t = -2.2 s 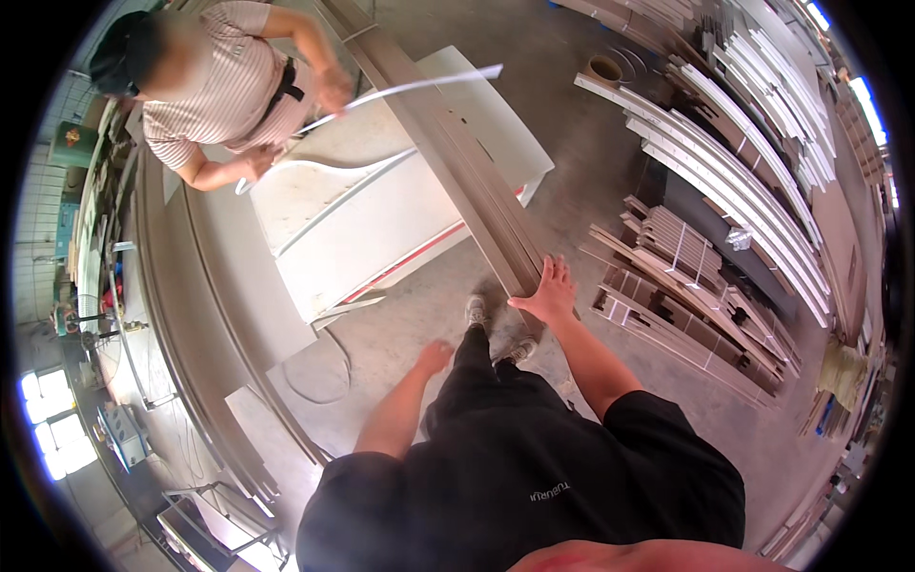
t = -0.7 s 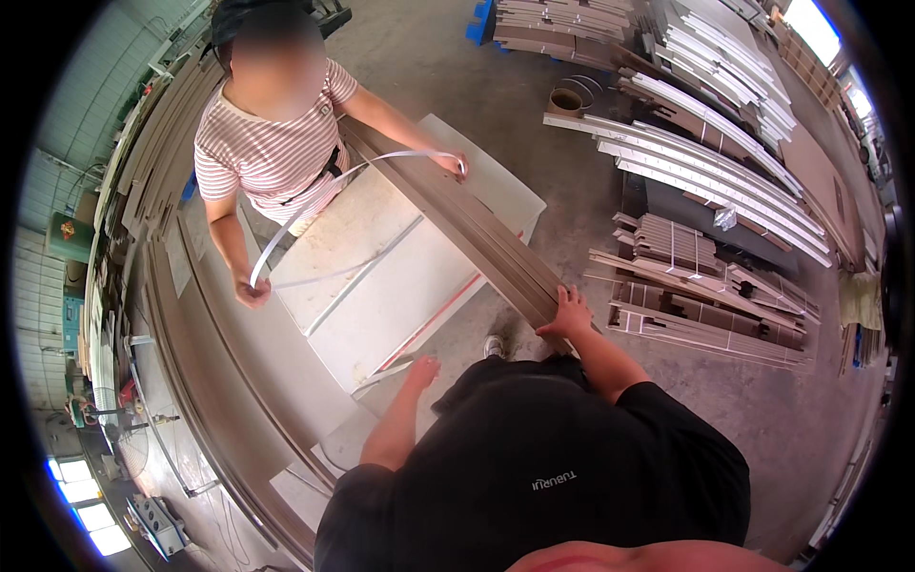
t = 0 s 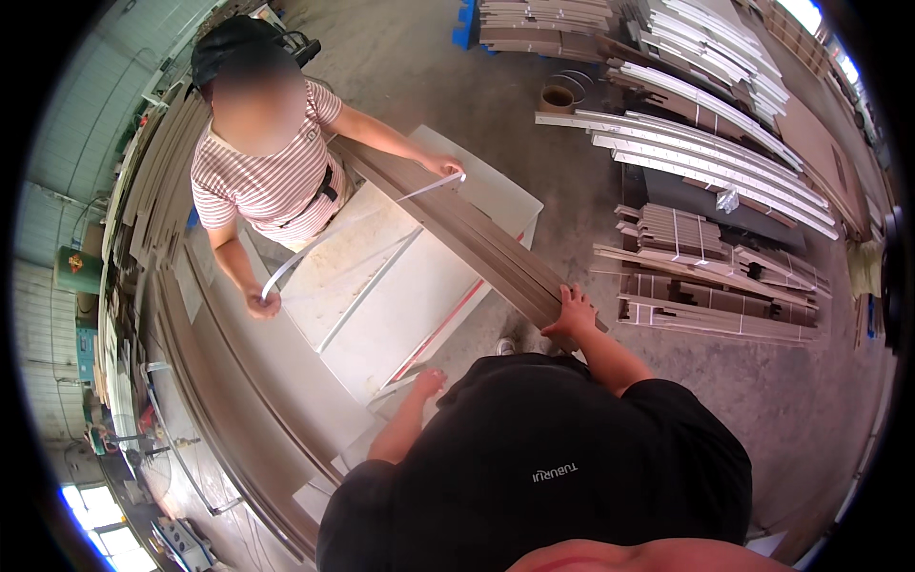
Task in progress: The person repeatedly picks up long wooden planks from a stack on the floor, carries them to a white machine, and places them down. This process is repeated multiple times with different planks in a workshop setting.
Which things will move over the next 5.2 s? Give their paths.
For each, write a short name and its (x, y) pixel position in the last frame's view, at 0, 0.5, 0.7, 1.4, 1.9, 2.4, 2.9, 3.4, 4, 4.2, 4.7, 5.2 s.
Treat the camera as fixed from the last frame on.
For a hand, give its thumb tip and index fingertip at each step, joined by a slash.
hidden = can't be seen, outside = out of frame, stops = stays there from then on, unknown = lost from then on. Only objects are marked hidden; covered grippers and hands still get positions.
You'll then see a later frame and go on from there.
strapped bundle of brown planks: (442, 214) (443, 214) (437, 213) (436, 206) (418, 215) (426, 215) (432, 211) (485, 274) (585, 385) (649, 386) (712, 380) (759, 346)
left hand: (446, 375)/(445, 380) (457, 384)/(456, 385) (453, 390)/(451, 387) (460, 395)/(460, 397) (447, 431)/(446, 428) (445, 402)/(444, 398) (448, 378)/(450, 376) (429, 257)/(450, 259) (560, 359)/(564, 349) (651, 384)/(651, 370) (742, 370)/(738, 361) (768, 338)/(763, 334)
right hand: (548, 335)/(567, 286) (548, 334)/(567, 285) (547, 332)/(565, 283) (542, 322)/(559, 273) (506, 306)/(518, 259) (512, 306)/(525, 261) (513, 299)/(522, 264) (597, 379)/(606, 338) (725, 463)/(729, 431) (755, 443)/(764, 407) (789, 398)/(790, 371) (813, 355)/(810, 336)

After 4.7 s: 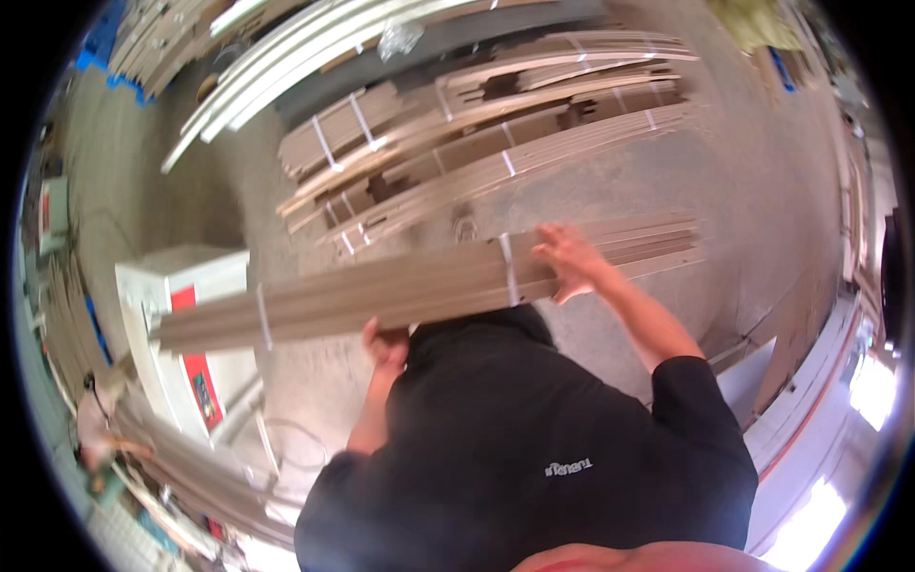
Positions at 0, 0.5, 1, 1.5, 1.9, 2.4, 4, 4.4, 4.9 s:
strapped bundle of brown planks: (455, 280) (547, 175) (535, 133) (416, 190) stops
long narrow brown plank: hidden hidden hidden hidden (184, 356) (184, 356) (179, 389) (196, 380) (175, 388)
left hand: (374, 324)/(382, 301) (517, 188)/(513, 181) (529, 128)/(528, 126) (582, 202)/(585, 212) (578, 245)/(577, 245) (488, 360)/(483, 356) (391, 493)/(390, 489) (386, 503)/(386, 501) (381, 505)/(380, 503)
right hand: (562, 296)/(539, 252) (650, 168)/(630, 139) (621, 112)/(604, 95) (608, 157)/(605, 149) (633, 204)/(632, 196) (499, 229)/(496, 207) (305, 400)/(302, 379) (332, 395)/(333, 374) (391, 434)/(389, 418)

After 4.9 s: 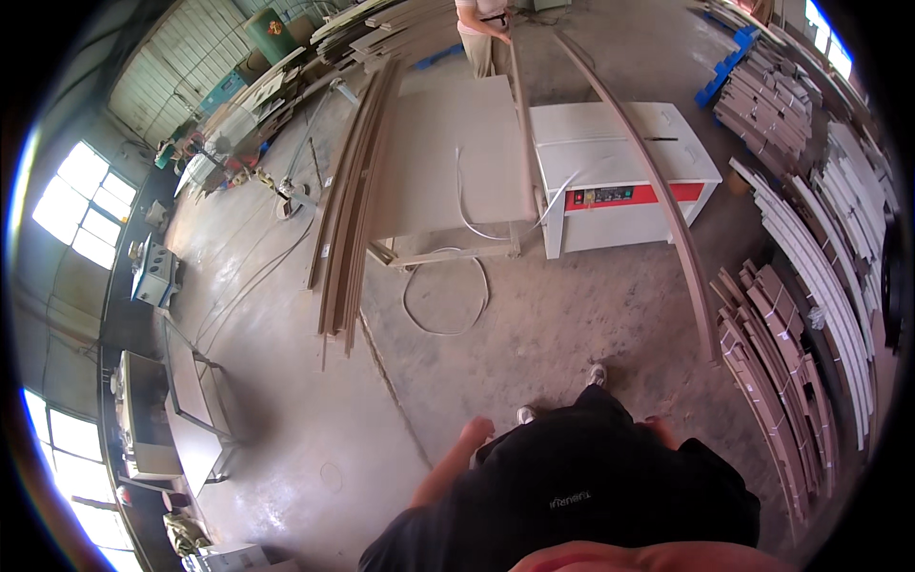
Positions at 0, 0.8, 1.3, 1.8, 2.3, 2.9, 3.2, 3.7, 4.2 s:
long narrow brown plank with label: hidden (343, 231) (348, 236) (381, 197) (440, 187) (604, 213) (649, 212) (655, 173) hidden
bundle of long narrow brown planks: hidden (601, 141) (601, 141) (601, 141) (601, 141) (601, 141) (601, 141) (662, 176) (673, 169)
left hand: (491, 436)/(492, 434) (397, 363)/(400, 367) (362, 353)/(352, 356) (401, 351)/(388, 349) (459, 261)/(479, 271) (614, 258)/(612, 258) (658, 273)/(654, 275) (664, 221)/(650, 226) (681, 227)/(666, 231)
right hand: (637, 429)/(646, 421) (567, 337)/(570, 340) (529, 380)/(540, 378) (379, 303)/(406, 298) (499, 356)/(518, 344) (632, 432)/(654, 422) (666, 397)/(687, 390) (688, 317)/(719, 300) (706, 323)/(732, 303)

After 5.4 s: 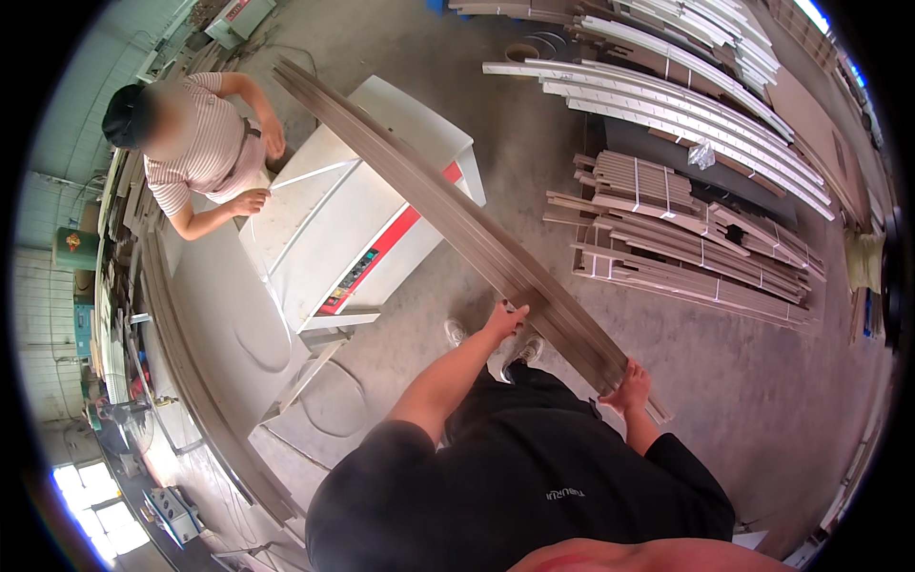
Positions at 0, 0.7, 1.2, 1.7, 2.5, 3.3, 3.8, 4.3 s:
bundle of long narrow brown planks: (460, 222) (452, 223) (448, 221) (444, 217) (462, 229) (498, 245) (507, 258) (494, 253)
left hand: (528, 308)/(513, 302) (434, 385)/(424, 374) (469, 371)/(461, 358) (452, 382)/(446, 371) (456, 377)/(448, 366) (483, 353)/(477, 352) (531, 304)/(539, 310) (543, 317)/(542, 315)
right hand: (604, 399)/(632, 358) (603, 393)/(630, 352) (603, 392)/(633, 352) (603, 394)/(633, 354) (606, 398)/(634, 358) (637, 439)/(663, 404) (640, 437)/(667, 401) (609, 339)/(608, 352)

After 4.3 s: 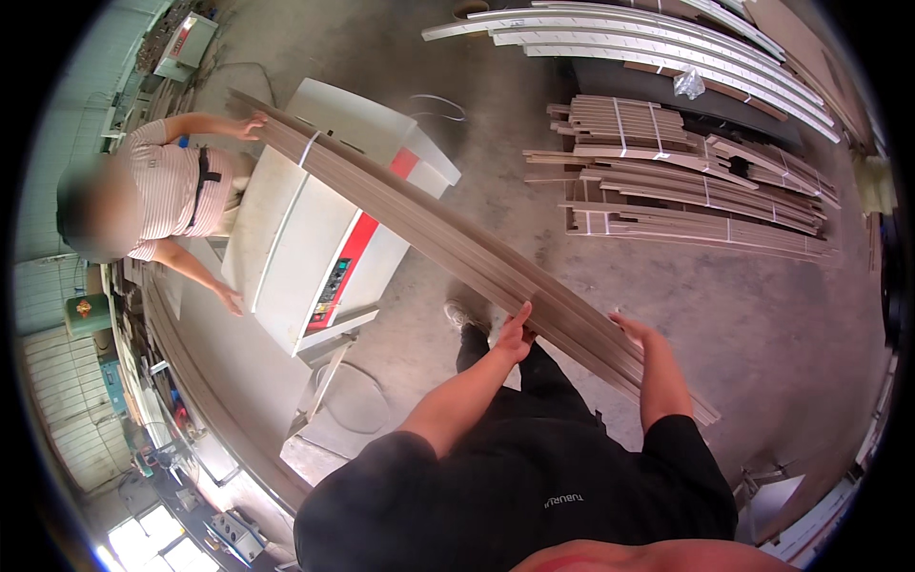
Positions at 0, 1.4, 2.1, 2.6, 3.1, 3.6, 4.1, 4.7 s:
bundle of long narrow brown planks: (457, 246) (434, 234) (352, 173) (339, 171) (328, 163) stops
left hand: (528, 304)/(529, 299) (547, 334)/(555, 327) (380, 199)/(354, 203) (385, 218)/(375, 212) (394, 387)/(387, 379) (401, 376)/(398, 366) (393, 383)/(389, 374) (386, 373)/(382, 363)
right hand: (609, 313)/(612, 323) (600, 319)/(597, 335) (433, 264)/(459, 207) (440, 257)/(453, 198) stops

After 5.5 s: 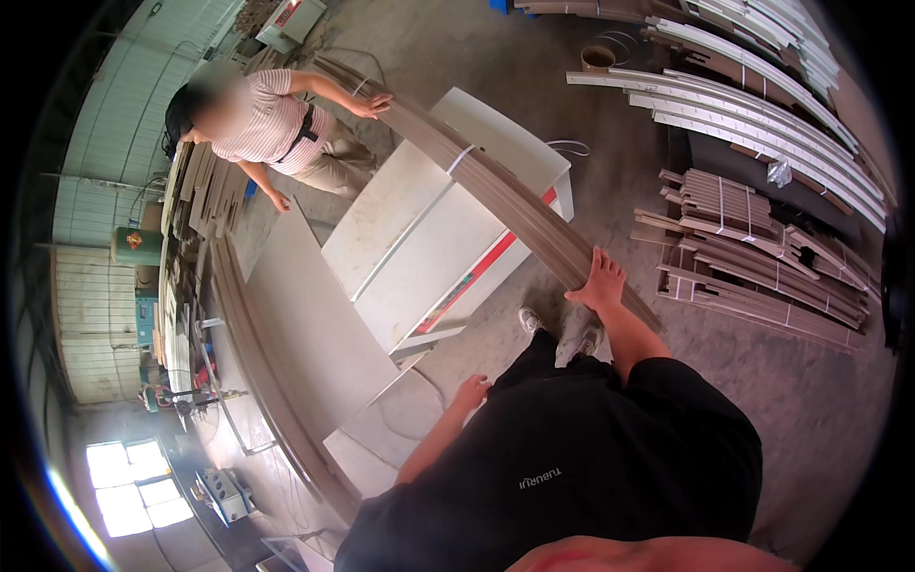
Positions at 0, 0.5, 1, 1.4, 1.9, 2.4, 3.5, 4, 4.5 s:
bundle of long narrow brown planks: (486, 179) (481, 175) (473, 172) (469, 168) (492, 221) (577, 353) (814, 369) (839, 344) (835, 320)
left hand: (490, 385)/(487, 377) (483, 381)/(481, 377) (455, 370)/(456, 369) (451, 336)/(453, 334) (448, 217)/(470, 224) (474, 245)/(491, 244) (791, 356)/(788, 347) (818, 330)/(812, 329) (819, 316)/(815, 316)
right hand: (573, 297)/(600, 247) (549, 271)/(569, 222) (525, 245)/(541, 199) (526, 242)/(537, 204) (551, 327)/(571, 284) (628, 472)/(657, 440) (823, 414)/(834, 381) (860, 388)/(865, 362) (862, 346)/(862, 326)

